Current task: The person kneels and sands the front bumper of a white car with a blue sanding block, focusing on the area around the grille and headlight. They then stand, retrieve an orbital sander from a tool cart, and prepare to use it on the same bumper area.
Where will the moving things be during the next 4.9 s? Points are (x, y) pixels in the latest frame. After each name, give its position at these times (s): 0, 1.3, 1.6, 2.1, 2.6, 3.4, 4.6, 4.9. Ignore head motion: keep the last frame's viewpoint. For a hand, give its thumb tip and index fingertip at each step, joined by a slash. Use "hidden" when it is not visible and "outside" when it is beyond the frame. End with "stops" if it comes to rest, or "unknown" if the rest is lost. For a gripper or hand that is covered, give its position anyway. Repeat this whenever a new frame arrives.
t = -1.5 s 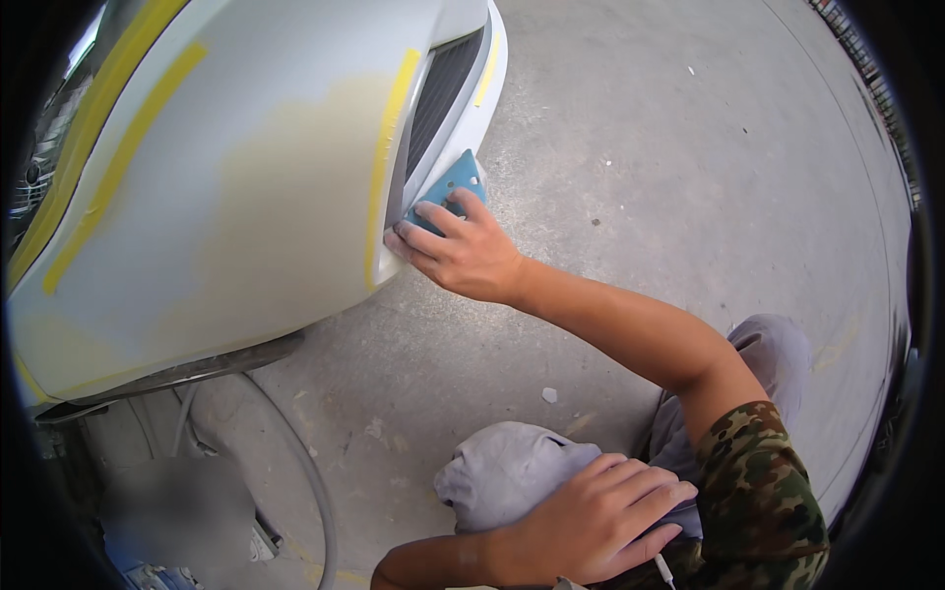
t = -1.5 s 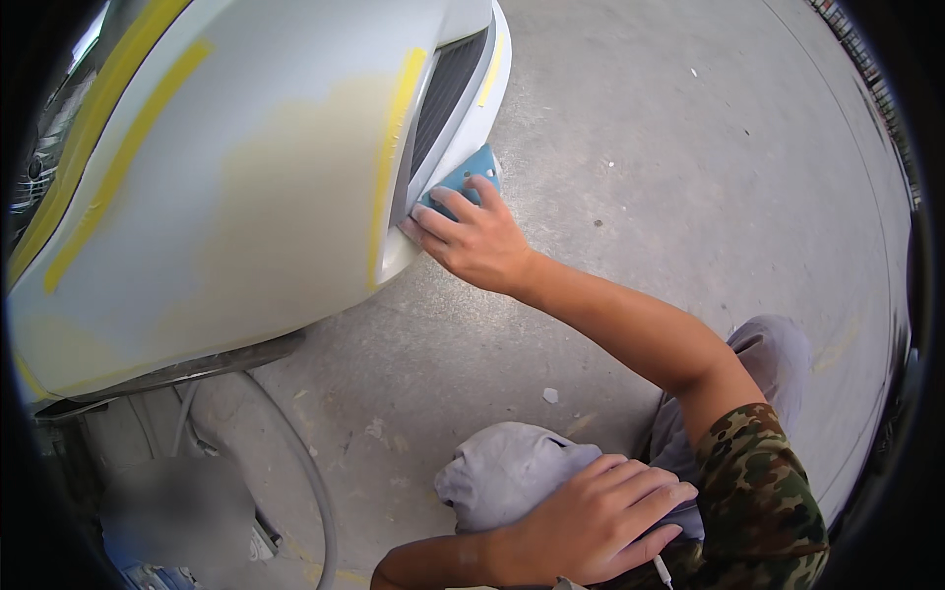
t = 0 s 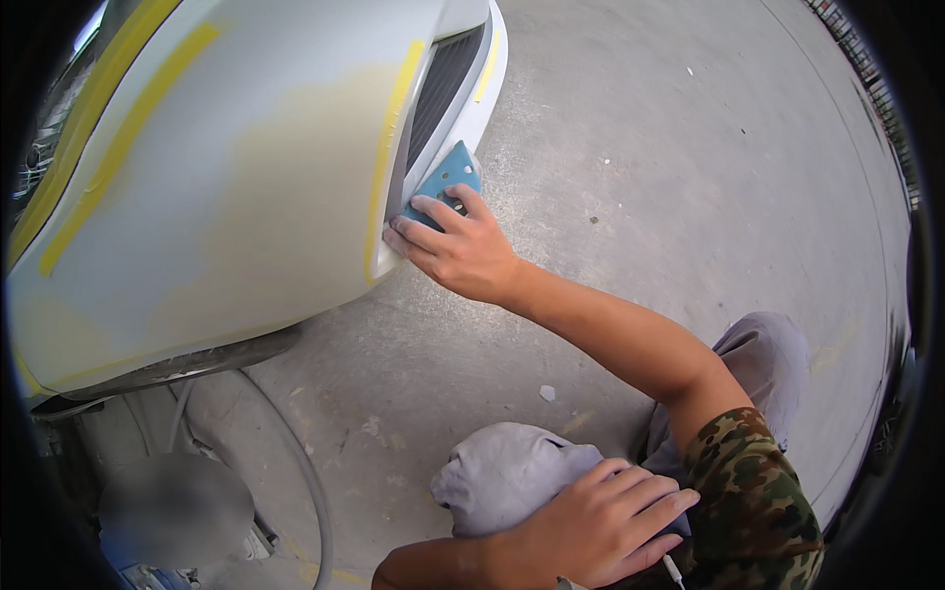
folded blue sandpaper disc: (442, 189) (480, 164) (522, 138) (547, 175) (525, 211) (409, 306) (392, 294) (404, 303)
left hand: (672, 547)/(688, 503) (675, 541)/(694, 496) (635, 515)/(658, 472) (450, 292)/(435, 239) (450, 280)/(444, 224) (382, 324)/(404, 318) (450, 397)/(464, 390) (462, 393)/(475, 387)
right hand: (420, 259)/(395, 246) (433, 227)/(411, 204) (479, 184)/(454, 161) (543, 175)/(533, 154) (539, 174)/(530, 162) (407, 279)/(379, 264) (402, 324)/(375, 257) (398, 322)/(369, 271)

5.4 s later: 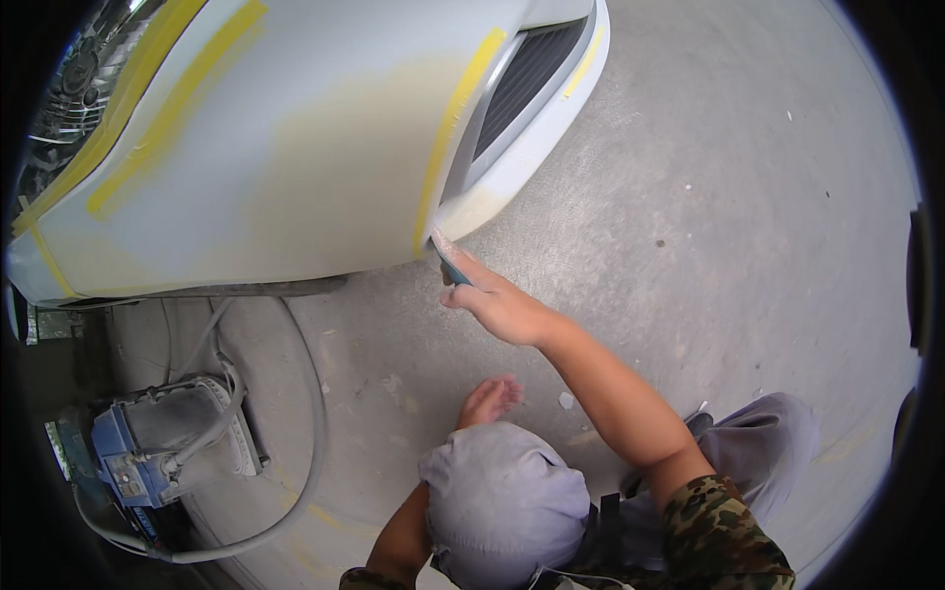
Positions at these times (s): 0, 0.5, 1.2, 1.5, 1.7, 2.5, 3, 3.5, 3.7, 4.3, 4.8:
folded blue sandpaper disc: (455, 273) (452, 267) (460, 279) (449, 266) (454, 273) (521, 231) (517, 217) (484, 247) (462, 259) (471, 247) (478, 239)
left hand: (495, 380)/(509, 377) (508, 386)/(521, 382) (507, 385)/(523, 381) (507, 388)/(523, 382) (505, 386)/(522, 382) (444, 307)/(421, 235) (434, 305)/(411, 222) (464, 319)/(433, 251) (466, 375)/(454, 316) (491, 410)/(482, 362) (522, 416)/(517, 373)
right hand: (449, 293)/(430, 234) (456, 298)/(442, 227) (450, 293)/(437, 220) (455, 295)/(437, 225) (440, 299)/(425, 225) (512, 234)/(495, 190) (505, 235)/(498, 183) (476, 272)/(476, 208) (460, 287)/(448, 225) (473, 274)/(441, 228) (482, 262)/(447, 220)

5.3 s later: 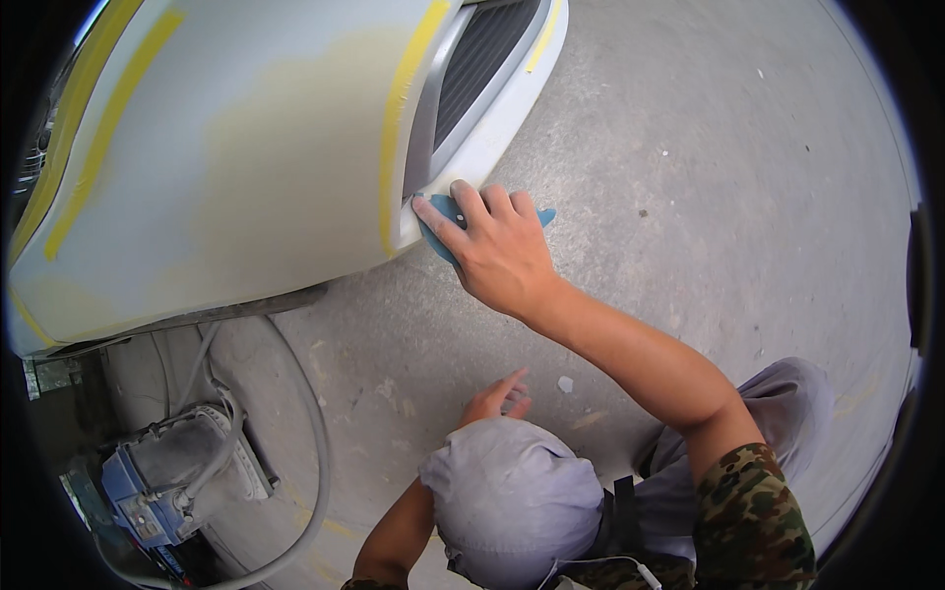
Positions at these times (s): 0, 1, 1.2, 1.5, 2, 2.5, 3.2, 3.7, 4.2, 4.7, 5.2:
folded blue sandpaper disc: (449, 229) (445, 239) (453, 225) (446, 232) (441, 246) (431, 258) (409, 276) (402, 274) (413, 290) (402, 272) (397, 279)
left hand: (528, 404)/(522, 370) (524, 403)/(522, 375) (523, 403)/(521, 375) (523, 403)/(521, 374) (524, 402)/(522, 373) (522, 400)/(520, 376) (420, 410)/(432, 388) (481, 492)/(458, 452) (491, 492)/(466, 452) stops
right hand: (457, 254)/(419, 213) (467, 242)/(420, 212) (467, 243)/(420, 215) (469, 234)/(421, 204) (460, 257)/(420, 216) (437, 281)/(414, 225) (410, 305)/(399, 235) (408, 307)/(398, 232) (399, 321)/(384, 243) (411, 308)/(396, 228) (406, 319)/(390, 242)

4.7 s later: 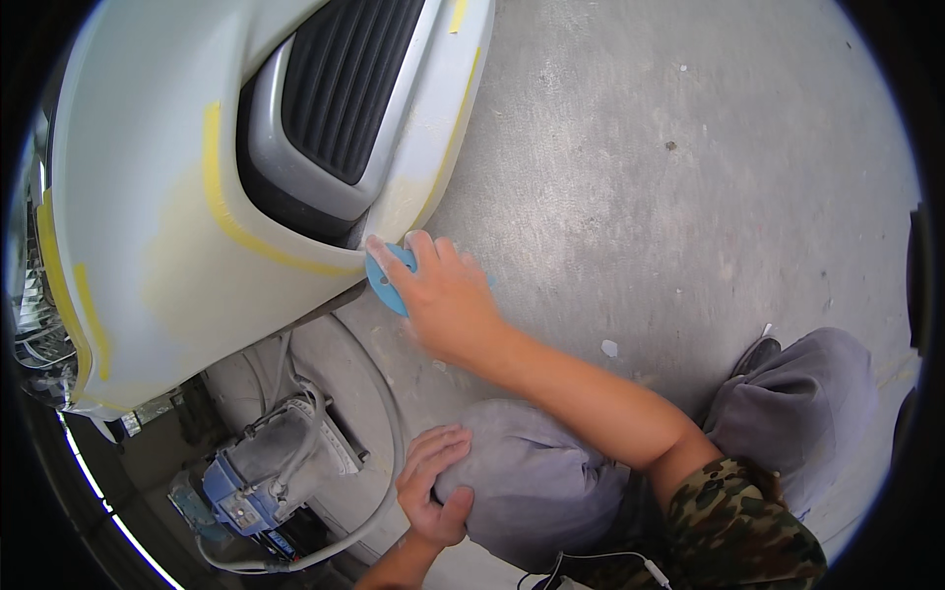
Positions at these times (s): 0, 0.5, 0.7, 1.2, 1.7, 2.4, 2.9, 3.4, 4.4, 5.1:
folded blue sandpaper disc: (391, 279) (389, 286) (393, 281) (399, 298) (447, 264) (533, 205) (469, 228) (388, 296) (383, 292) (384, 289)
left hand: (471, 487)/(464, 444) (472, 488)/(464, 444) (472, 485)/(465, 443) (472, 482)/(464, 440) (467, 438)/(454, 388) (453, 296)/(448, 232) (453, 349)/(445, 294) (447, 493)/(433, 444) (439, 490)/(430, 444) (439, 489)/(433, 445)
right hand: (409, 309)/(375, 241) (405, 321)/(376, 253) (409, 308)/(376, 240) (391, 332)/(366, 255) (441, 296)/(407, 223) (528, 214)/(507, 155) (458, 264)/(446, 189) (385, 326)/(371, 251) (397, 319)/(377, 248) (391, 321)/(375, 248)

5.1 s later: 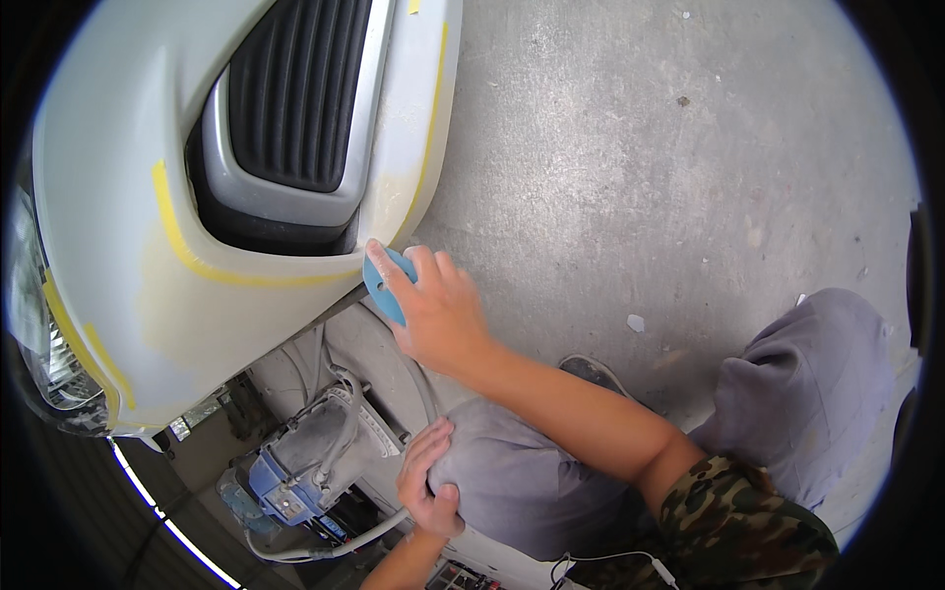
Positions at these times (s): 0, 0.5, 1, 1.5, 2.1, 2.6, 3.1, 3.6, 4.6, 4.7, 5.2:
folded blue sandpaper disc: (388, 286) (386, 292) (369, 300) (328, 322) (341, 305) (295, 324) (331, 308) (357, 299) (231, 291) (267, 314) (206, 266)
right hand: (400, 316)/(373, 246) (389, 324)/(365, 248) (378, 327)/(347, 248) (353, 346)/(302, 271) (342, 337)/(326, 241) (316, 365)/(294, 259) (347, 343)/(344, 244) (353, 337)/(356, 237) (281, 350)/(234, 223) (285, 351)/(236, 226) (246, 328)/(197, 173)

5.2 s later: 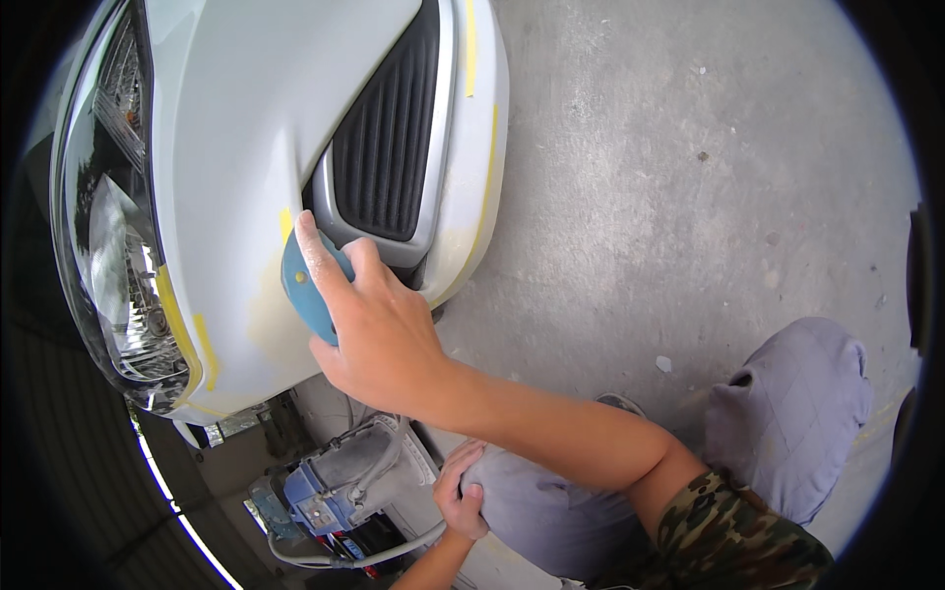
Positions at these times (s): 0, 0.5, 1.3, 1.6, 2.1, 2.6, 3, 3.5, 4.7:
folded blue sandpaper disc: (312, 285) (317, 298) (359, 336) (373, 329) (422, 324) (369, 333) (344, 324) (424, 331) (466, 303)
left hand: (475, 484)/(477, 451) (478, 484)/(476, 453) (474, 483)/(475, 450) (473, 478)/(466, 442) (360, 338)/(328, 279) (331, 303)/(323, 259) (286, 299)/(281, 249) (312, 310)/(304, 259) (374, 340)/(378, 291)
right hand: (333, 336)/(315, 218) (334, 347)/(311, 231) (363, 365)/(334, 269) (386, 363)/(360, 276) (422, 357)/(408, 277) (383, 369)/(364, 281) (381, 368)/(362, 277) (415, 363)/(397, 276) (468, 338)/(457, 265)

